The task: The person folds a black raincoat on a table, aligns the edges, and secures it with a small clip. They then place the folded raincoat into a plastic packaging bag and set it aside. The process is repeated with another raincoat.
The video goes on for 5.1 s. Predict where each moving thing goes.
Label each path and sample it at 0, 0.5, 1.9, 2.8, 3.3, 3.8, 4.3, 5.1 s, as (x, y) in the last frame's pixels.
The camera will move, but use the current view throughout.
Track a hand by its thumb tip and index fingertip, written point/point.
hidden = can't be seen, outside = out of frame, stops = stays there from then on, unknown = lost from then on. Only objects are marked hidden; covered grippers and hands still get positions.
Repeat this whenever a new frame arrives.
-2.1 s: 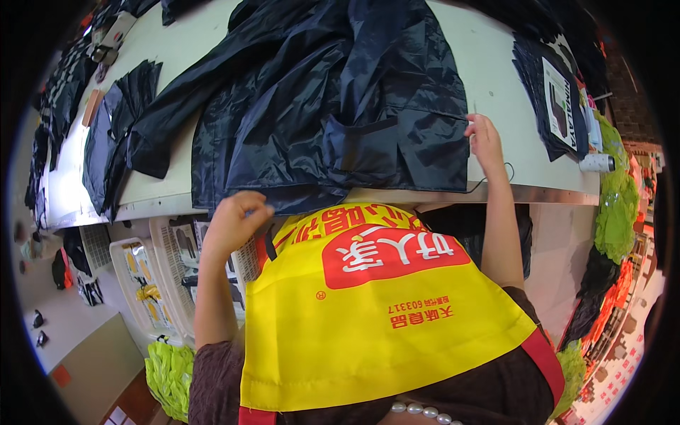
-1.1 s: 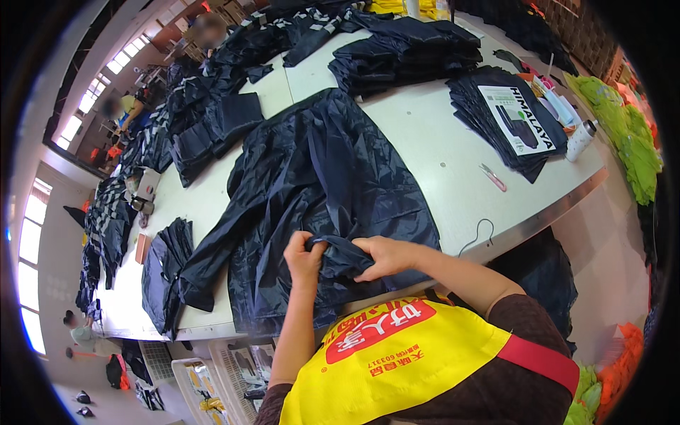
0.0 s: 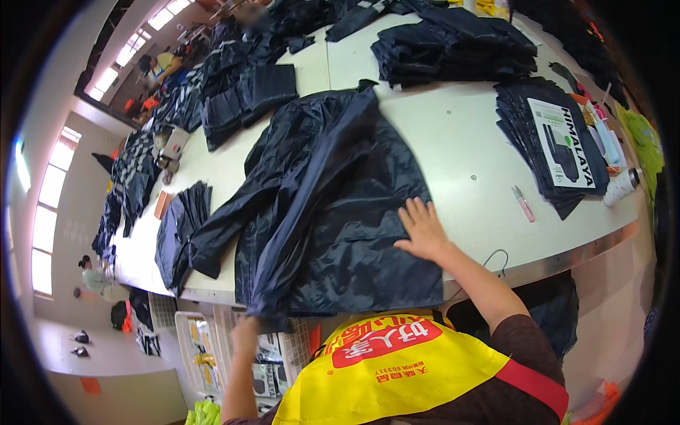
dark navy raincoat jacket: (329, 207) (289, 235) (249, 240) (346, 177) (292, 222) (323, 219) (324, 224) (324, 229)
left hand: (252, 326)/(253, 326) (332, 243)/(320, 221) (101, 248)/(101, 241) (275, 253)/(270, 243) (276, 265)/(266, 250) (315, 253)/(318, 251) (370, 255)/(376, 255) (380, 239)/(378, 248)
right hand: (399, 241)/(403, 208) (342, 355)/(333, 358) (329, 215)/(322, 194) (484, 198)/(507, 196) (361, 206)/(344, 184) (378, 272)/(382, 268) (368, 284)/(383, 271) (392, 267)/(394, 256)

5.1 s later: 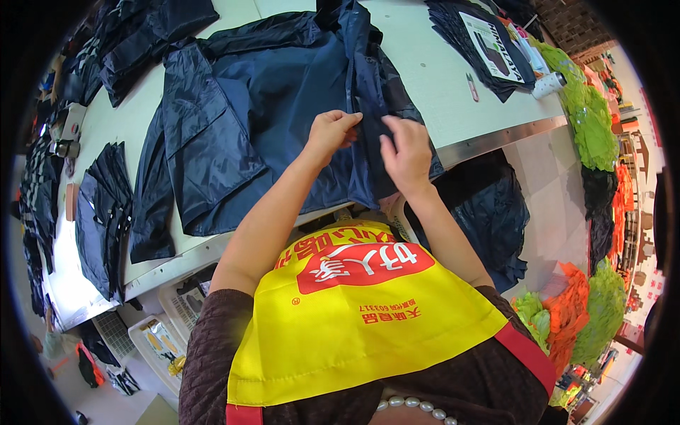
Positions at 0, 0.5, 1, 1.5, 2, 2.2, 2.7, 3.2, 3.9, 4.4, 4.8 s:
dark navy raincoat jacket: (292, 117) (288, 112) (274, 99) (256, 106) (245, 111) (241, 111) (241, 112) (246, 102) (278, 98) stops
left hand: (360, 114)/(357, 127) (365, 112)/(364, 123) (362, 144)/(358, 154) (374, 120)/(366, 132) (325, 109)/(326, 118) (296, 127)/(289, 130) (254, 151)/(248, 139) (240, 157)/(254, 147) (286, 126)/(295, 126) (292, 125)/(297, 129) (296, 129)/(302, 133)
right hand: (384, 137)/(387, 123) (373, 130)/(376, 127) (363, 162)/(364, 156) (381, 128)/(359, 130) (337, 117)/(329, 118) (317, 132)/(309, 136) (253, 127)/(255, 124) (265, 115)/(264, 118) (314, 130)/(312, 133) stops

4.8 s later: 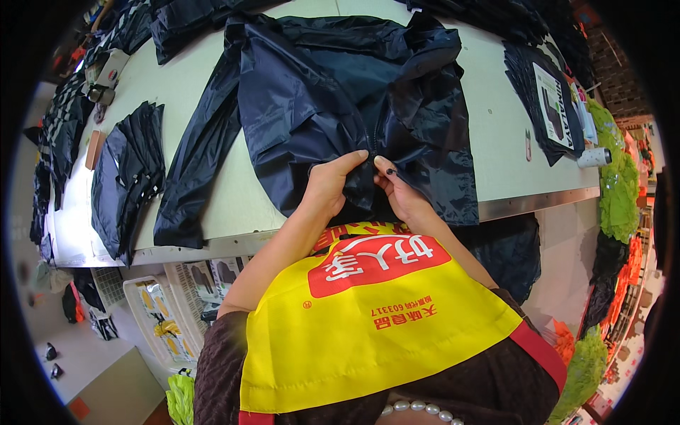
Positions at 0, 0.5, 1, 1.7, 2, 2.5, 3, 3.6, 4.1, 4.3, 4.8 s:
dark navy raincoat jacket: (354, 115) (352, 120) (355, 119) (358, 128) (366, 130) (376, 129) (371, 142) (361, 143) (356, 137) (357, 135) (368, 124)
pink thread snips: (528, 146) (528, 146) (528, 146) (528, 146) (528, 146) (528, 146) (524, 142) (435, 191) (421, 175) (415, 175) (522, 159)
left hand: (362, 154)/(366, 158) (355, 149)/(361, 155) (359, 156)/(362, 158) (336, 147)/(344, 147) (363, 230)/(360, 232) (393, 190)/(392, 186) (388, 180)/(389, 180) (390, 181)/(395, 180) (395, 177)/(399, 179) (397, 181)/(400, 184) (409, 195)/(404, 185)
right hand: (376, 161)/(371, 162) (378, 149)/(366, 164) (379, 159)/(373, 146) (390, 157)/(391, 166) (404, 147)/(404, 157) (412, 148)/(408, 158) (518, 143)/(521, 150) (438, 189)/(427, 203) (425, 173)/(423, 190) (422, 171)/(419, 187) (519, 160)/(522, 159)

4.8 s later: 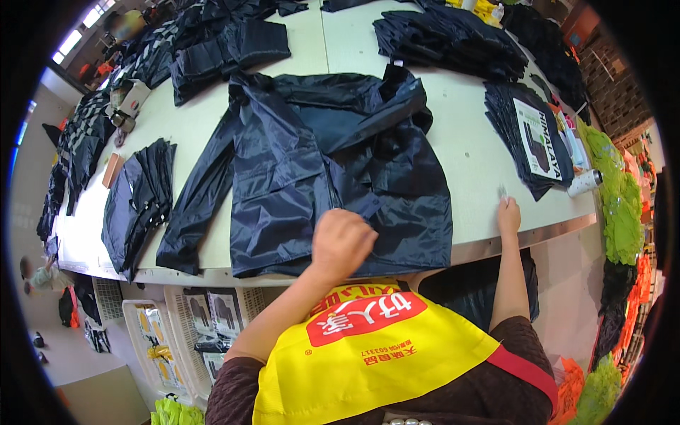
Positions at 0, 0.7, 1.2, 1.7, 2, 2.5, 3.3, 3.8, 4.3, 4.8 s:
dark navy raincoat jacket: (335, 175) (284, 161) (278, 210) (252, 201) (289, 184) (259, 188) (227, 206) (230, 206) (281, 189) (293, 177)
left hand: (373, 238)/(367, 229) (279, 250)/(286, 233) (215, 255)/(210, 247) (217, 241)/(205, 223) (210, 244)/(211, 227) (211, 249)/(212, 238) (220, 244)/(208, 231) (215, 257)/(211, 256) (218, 237)/(204, 244) (209, 233)/(196, 236)
right hand: (502, 199)/(506, 198) (388, 122)/(389, 115) (419, 243)/(423, 220) (308, 143)/(316, 139) (439, 101)/(438, 100) (329, 206)/(317, 192) (238, 216)/(246, 214) (241, 234)/(242, 225) (251, 220)/(253, 218) (406, 131)/(413, 133)

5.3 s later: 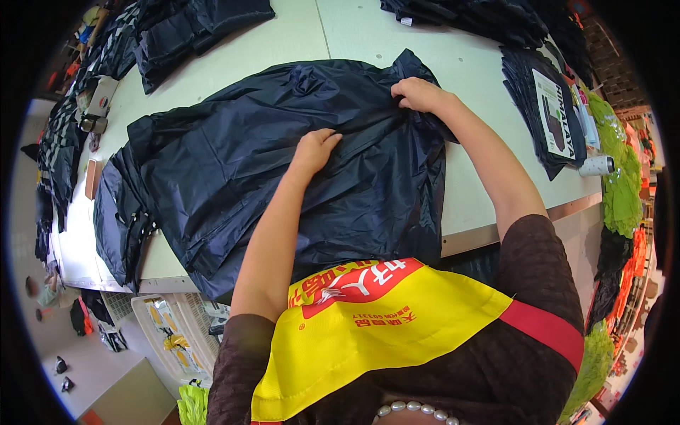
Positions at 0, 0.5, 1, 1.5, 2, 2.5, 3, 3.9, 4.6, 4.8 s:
dark navy raincoat jacket: (303, 170) (302, 167) (294, 162) (277, 175) (251, 206) (250, 192) (263, 188) (320, 177) (323, 206) (310, 305)
left hand: (338, 137)/(334, 131) (333, 142)/(330, 144) (335, 139)/(330, 138) (341, 135)/(330, 130) (203, 254)/(201, 247) (200, 236)/(197, 234) (199, 233)/(195, 234) (366, 227)/(357, 213) (333, 284)/(340, 267) outside
right hand: (403, 105)/(397, 97) (401, 103)/(399, 102) (398, 104)/(401, 102) (390, 95)/(391, 86) (261, 196)/(260, 196) (267, 179)/(267, 173) (273, 181)/(273, 173) (495, 161)/(501, 151) (410, 123)/(406, 103) (333, 165)/(334, 124)

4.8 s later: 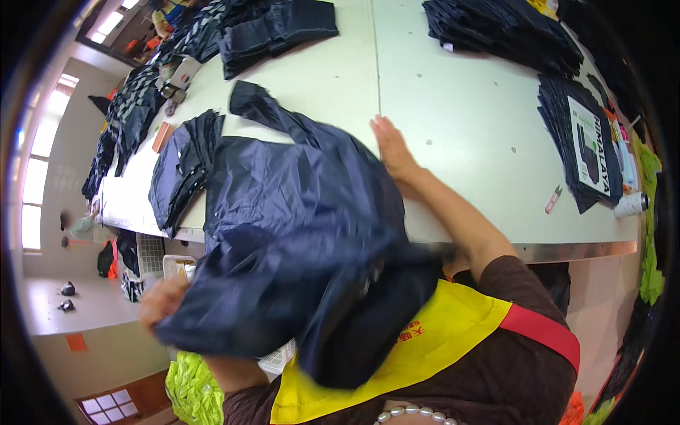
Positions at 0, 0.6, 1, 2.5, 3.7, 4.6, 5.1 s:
dark navy raincoat jacket: (303, 244) (266, 277) (308, 151) (387, 145) (365, 148) (352, 132) (354, 132)
left hand: (159, 320)/(164, 318) (57, 255)/(56, 251) outside (259, 191)/(254, 196) (259, 241)/(255, 243) (250, 115)/(246, 122) (260, 74)/(261, 75)
right hand: (367, 160)/(371, 124) (274, 263)/(215, 261) (471, 237)/(460, 213) (534, 147)/(529, 145) (449, 186)/(468, 157) (406, 162)/(405, 150) (452, 58)/(469, 64)

